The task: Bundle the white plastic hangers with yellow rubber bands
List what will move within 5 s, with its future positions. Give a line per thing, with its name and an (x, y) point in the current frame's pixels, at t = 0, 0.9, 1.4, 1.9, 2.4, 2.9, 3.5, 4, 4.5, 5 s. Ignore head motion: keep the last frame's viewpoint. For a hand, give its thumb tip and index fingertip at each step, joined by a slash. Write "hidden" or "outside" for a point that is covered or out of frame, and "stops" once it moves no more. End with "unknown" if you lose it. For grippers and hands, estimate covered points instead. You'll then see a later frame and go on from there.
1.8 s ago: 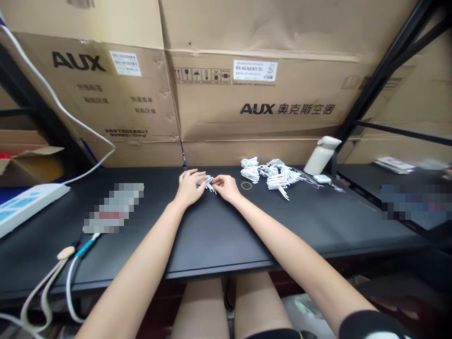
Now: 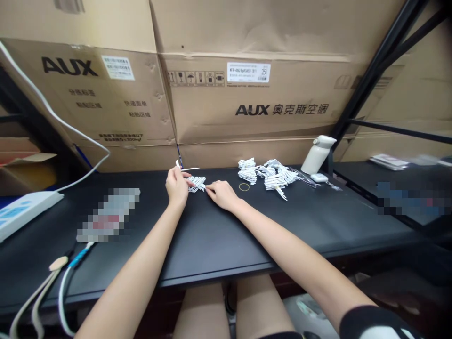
bunch of white plastic hangers: (184, 169) (194, 175) (200, 178) (201, 181) (200, 181) (200, 184) (200, 182) (186, 175) stops
white plastic hanger: (201, 186) (220, 172) (214, 161) (203, 178) (202, 179) (201, 182) hidden hidden hidden hidden
left hand: (176, 167)/(183, 168) (190, 168)/(193, 171) (196, 170)/(201, 174) (202, 172)/(203, 176) (203, 172)/(205, 178) (201, 173)/(208, 180) (202, 170)/(205, 178) (178, 163)/(187, 172) stops
right hand: (207, 190)/(206, 195) (233, 177)/(230, 178) (224, 168)/(225, 170) (214, 181)/(215, 183) (212, 182)/(214, 183) (211, 182)/(212, 185) (207, 181)/(211, 186) (202, 195)/(201, 187) (208, 193)/(205, 192) (220, 187)/(216, 189)

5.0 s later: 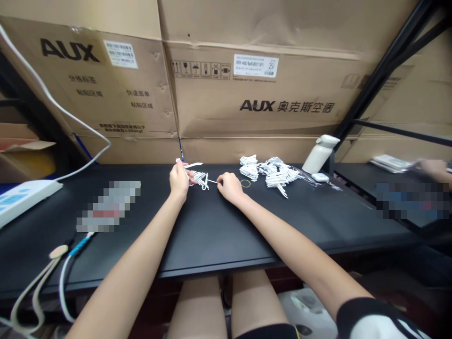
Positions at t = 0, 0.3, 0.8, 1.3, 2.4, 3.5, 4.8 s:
bunch of white plastic hangers: (188, 168) (198, 173) (201, 175) (204, 175) (207, 180) (203, 183) (196, 178)
white plastic hanger: (207, 181) (216, 175) (209, 168) (205, 174) hidden hidden hidden
left hand: (179, 159)/(188, 165) (195, 160)/(200, 169) (201, 165)/(205, 172) (202, 165)/(206, 173) (211, 171)/(211, 177) (204, 167)/(204, 179) (192, 161)/(195, 173)
right hand: (221, 183)/(217, 185) (228, 179)/(225, 181) (217, 173)/(218, 174) (213, 178)/(214, 178) (212, 184)/(213, 184) (205, 184)/(205, 185) (204, 192)/(202, 176)

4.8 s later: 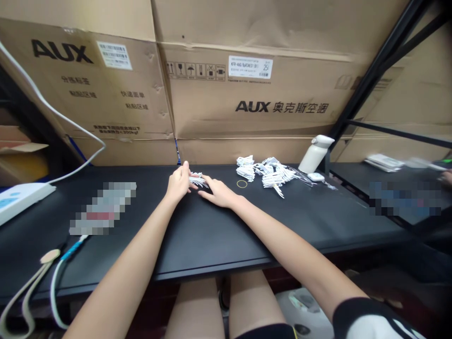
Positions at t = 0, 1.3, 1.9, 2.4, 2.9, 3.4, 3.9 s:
right hand: (200, 194)/(199, 177) (208, 189)/(210, 193) (218, 185)/(217, 187) (216, 186)/(215, 187) (218, 186)/(216, 185) (217, 182)/(219, 184) (217, 182)/(218, 184)

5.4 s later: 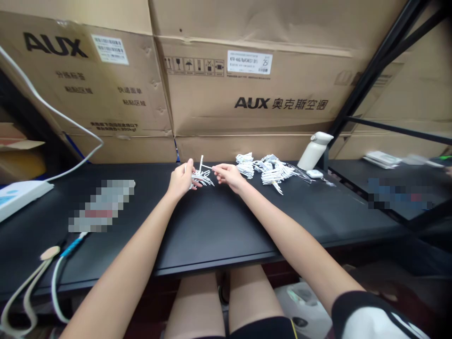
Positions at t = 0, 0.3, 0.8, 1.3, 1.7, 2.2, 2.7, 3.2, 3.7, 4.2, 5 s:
white plastic hanger: (202, 165) (196, 173) hidden hidden hidden hidden hidden hidden hidden hidden hidden
white plastic hanger: hidden hidden hidden hidden hidden hidden (206, 176) (206, 174) (202, 164) (197, 173) hidden
left hand: (194, 160)/(196, 172) (195, 160)/(198, 172) (195, 161)/(197, 172) (202, 163)/(203, 175) (196, 161)/(203, 174) (200, 163)/(201, 177) (182, 157)/(190, 169) (187, 160)/(192, 172) (191, 160)/(195, 173) (193, 161)/(197, 173) (195, 163)/(200, 174)
right hand: (211, 168)/(213, 172) (207, 173)/(208, 176) (203, 178)/(206, 180) (200, 181)/(202, 187) (200, 181)/(202, 187) (197, 184)/(203, 189) (217, 164)/(216, 167) (214, 177)/(214, 180) (209, 170)/(212, 172) (207, 176)/(208, 179) (205, 178)/(207, 180)

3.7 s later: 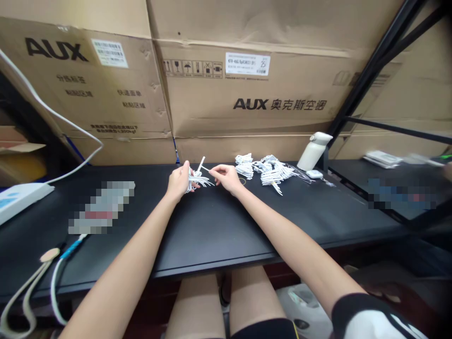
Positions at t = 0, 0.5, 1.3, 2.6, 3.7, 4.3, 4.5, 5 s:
bunch of white plastic hangers: (193, 180) (194, 180) (194, 182) (183, 175) (190, 180) (194, 181) stops
white plastic hanger: (201, 166) (196, 175) hidden hidden hidden hidden hidden hidden
white plastic hanger: hidden hidden hidden (198, 177) (211, 159) (201, 169) (206, 163) (196, 178)
left hand: (190, 162)/(194, 175) (192, 162)/(196, 175) (195, 165)/(199, 176) (177, 158)/(183, 167) (191, 162)/(193, 174) (197, 165)/(197, 176) stops
right hand: (208, 172)/(211, 174) (207, 177)/(207, 180) (204, 180)/(206, 182) (203, 174)/(204, 175) (219, 166)/(218, 166) (211, 174)/(209, 175) (215, 170)/(213, 170) (208, 180)/(205, 180)

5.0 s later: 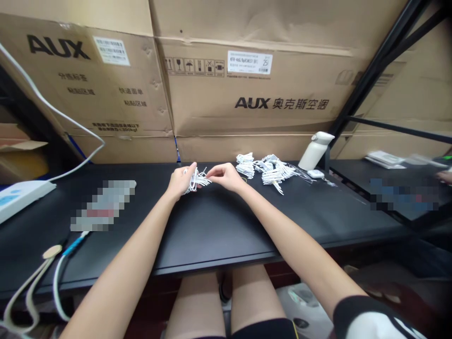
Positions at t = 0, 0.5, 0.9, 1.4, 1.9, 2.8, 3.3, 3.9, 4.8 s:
bunch of white plastic hangers: (195, 180) (194, 183) (193, 183) (188, 176) (184, 174) (190, 178) (190, 178) (191, 179) (194, 180)
white plastic hanger: hidden hidden hidden hidden (203, 178) (217, 174) (218, 175) (228, 155) (196, 174)
left hand: (198, 164)/(199, 175) (201, 167)/(202, 176) (200, 168)/(202, 177) (186, 161)/(195, 169) (181, 162)/(188, 167) (189, 163)/(194, 171) (190, 163)/(195, 171) (191, 163)/(195, 172) (197, 164)/(199, 173)
right hand: (209, 179)/(206, 179) (208, 180)/(205, 180) (206, 182)/(205, 180) (207, 182)/(201, 169) (216, 178)/(211, 179) (230, 178)/(226, 180) (233, 177)/(227, 177) (240, 160)/(235, 160) (209, 178)/(208, 177)

